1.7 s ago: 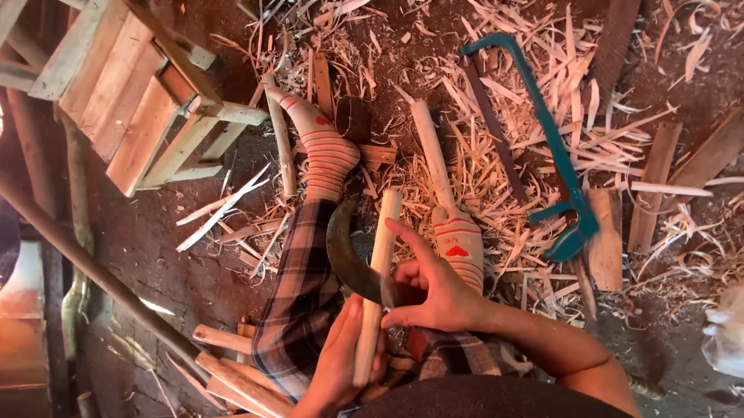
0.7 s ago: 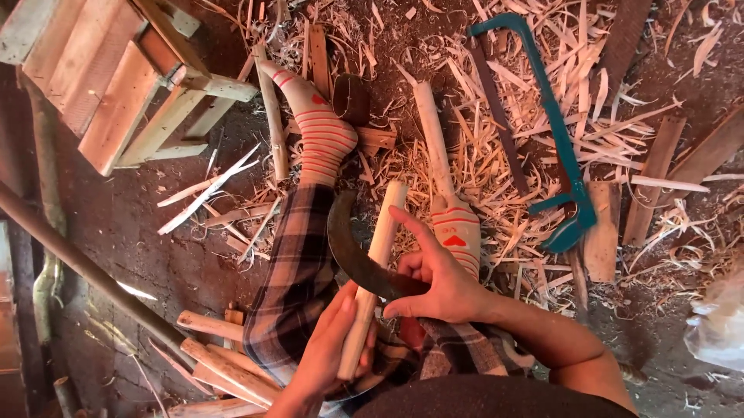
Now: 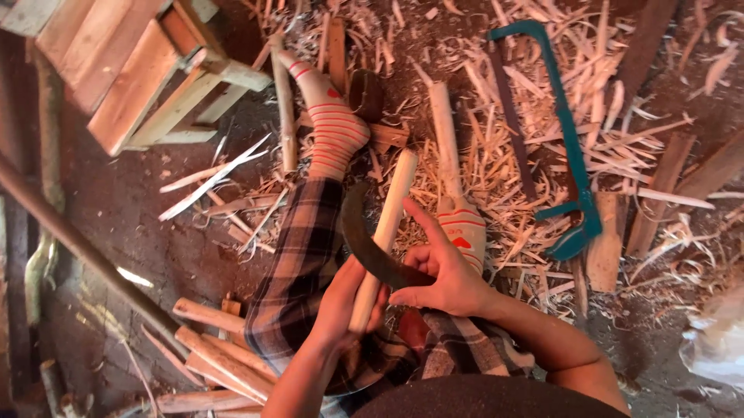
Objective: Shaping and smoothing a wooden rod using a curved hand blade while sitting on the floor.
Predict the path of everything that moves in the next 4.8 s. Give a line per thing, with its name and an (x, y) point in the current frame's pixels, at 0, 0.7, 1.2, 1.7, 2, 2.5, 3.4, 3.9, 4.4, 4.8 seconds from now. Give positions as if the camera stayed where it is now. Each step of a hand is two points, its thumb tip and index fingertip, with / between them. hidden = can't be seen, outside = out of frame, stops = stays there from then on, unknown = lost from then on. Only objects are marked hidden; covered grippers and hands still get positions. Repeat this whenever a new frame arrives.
pale wooden rod: (382, 242) (374, 297) (376, 256) (391, 230) (387, 267) (398, 234) (375, 310) (335, 372) (399, 235) (370, 314)
curved dark hand blade: (373, 258) (371, 265) (375, 257) (367, 268) (368, 268) (368, 266) (368, 275) (363, 270) (372, 265) (373, 269)
left hand: (359, 258)/(379, 267) (352, 309)/(376, 285) (354, 271)/(380, 274) (366, 270)/(392, 265) (363, 286)/(389, 276) (376, 273)/(393, 255) (353, 334)/(380, 304) (310, 364)/(342, 337) (374, 272)/(389, 279) (349, 331)/(374, 307)
right hand: (397, 301)/(405, 200) (399, 310)/(406, 199) (400, 304)/(405, 202) (398, 317)/(410, 206) (401, 318)/(407, 212) (399, 315)/(409, 206) (405, 326)/(412, 208) (397, 315)/(382, 236) (400, 312)/(418, 206) (408, 315)/(417, 203)

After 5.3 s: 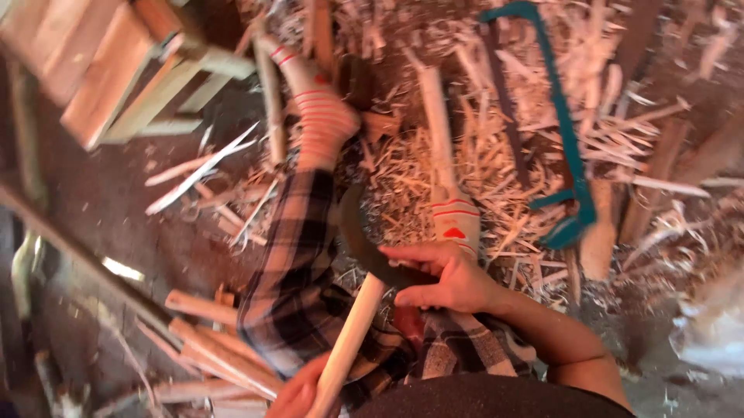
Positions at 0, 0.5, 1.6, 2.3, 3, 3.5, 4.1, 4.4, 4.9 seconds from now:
pale wooden rod: (344, 354) (396, 239) (358, 334) (392, 242) (359, 337) (363, 309) (367, 323) (351, 345) (395, 261)
left hand: (309, 389)/(337, 359) (372, 267)/(393, 282) (331, 371)/(354, 336) (376, 268)/(387, 243) (332, 366)/(355, 331) (342, 322)/(370, 303) (348, 342)/(366, 306) (322, 383)/(345, 346) (381, 276)/(396, 251)
right hand: (405, 305)/(382, 251) (401, 311)/(425, 197) (406, 316)/(391, 243) (401, 311)/(411, 203) (406, 314)/(389, 239) (396, 308)/(396, 206) (407, 309)/(421, 196) (404, 306)/(384, 253) (408, 310)/(426, 196)

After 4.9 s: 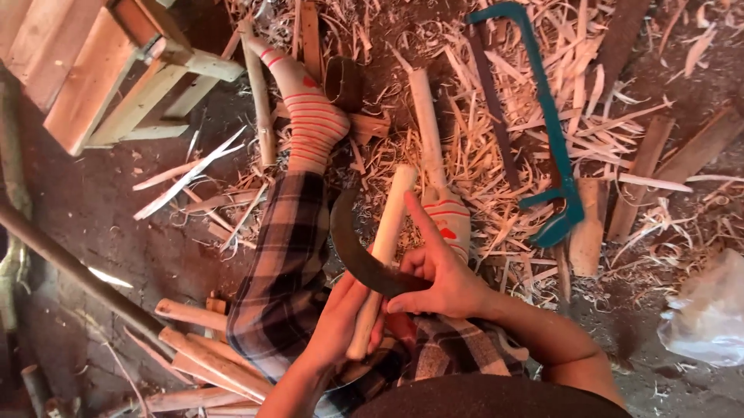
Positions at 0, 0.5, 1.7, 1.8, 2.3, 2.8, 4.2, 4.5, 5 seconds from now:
pale wooden rod: (381, 261) (343, 351) (352, 341) (345, 356) (371, 294) (344, 356) (351, 335) (352, 340) (339, 368)
left hand: (367, 277)/(381, 251) (321, 381)/(343, 341) (330, 375)/(349, 335) (320, 394)/(341, 353) (356, 310)/(367, 276) (325, 381)/(344, 340) (328, 370)/(352, 332) (330, 379)/(351, 339) (324, 375)/(351, 340)
right hand: (395, 309)/(409, 196) (390, 306)/(371, 254) (395, 319)/(378, 247) (395, 312)/(375, 262) (397, 315)/(412, 195) (392, 311)/(371, 257) (395, 316)/(377, 244) stops

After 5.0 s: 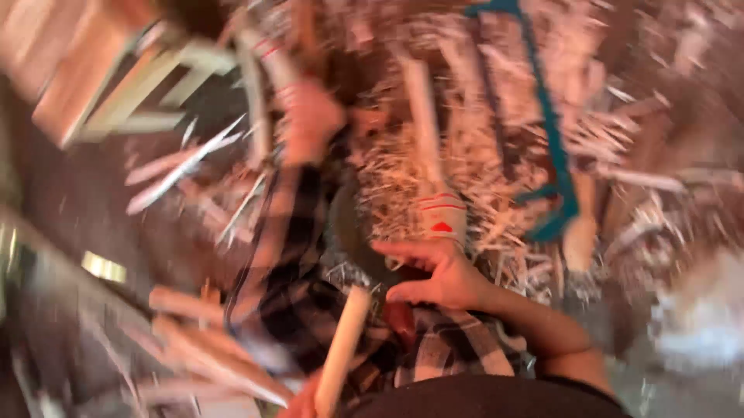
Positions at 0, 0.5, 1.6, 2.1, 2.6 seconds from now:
pale wooden rod: (338, 362) (382, 228) (373, 269) (353, 327) (353, 255)
curved dark hand blade: (364, 255) (362, 260) (360, 264) (363, 264) (444, 167)
left hand: (323, 368)/(350, 335) (361, 260)/(380, 264) (362, 280)/(380, 280) (331, 362)/(356, 325) (349, 271)/(351, 239)
right hand: (390, 298)/(380, 244) (393, 304)/(400, 196) (395, 307)/(404, 192) (396, 308)/(377, 238) (433, 191)/(457, 163)

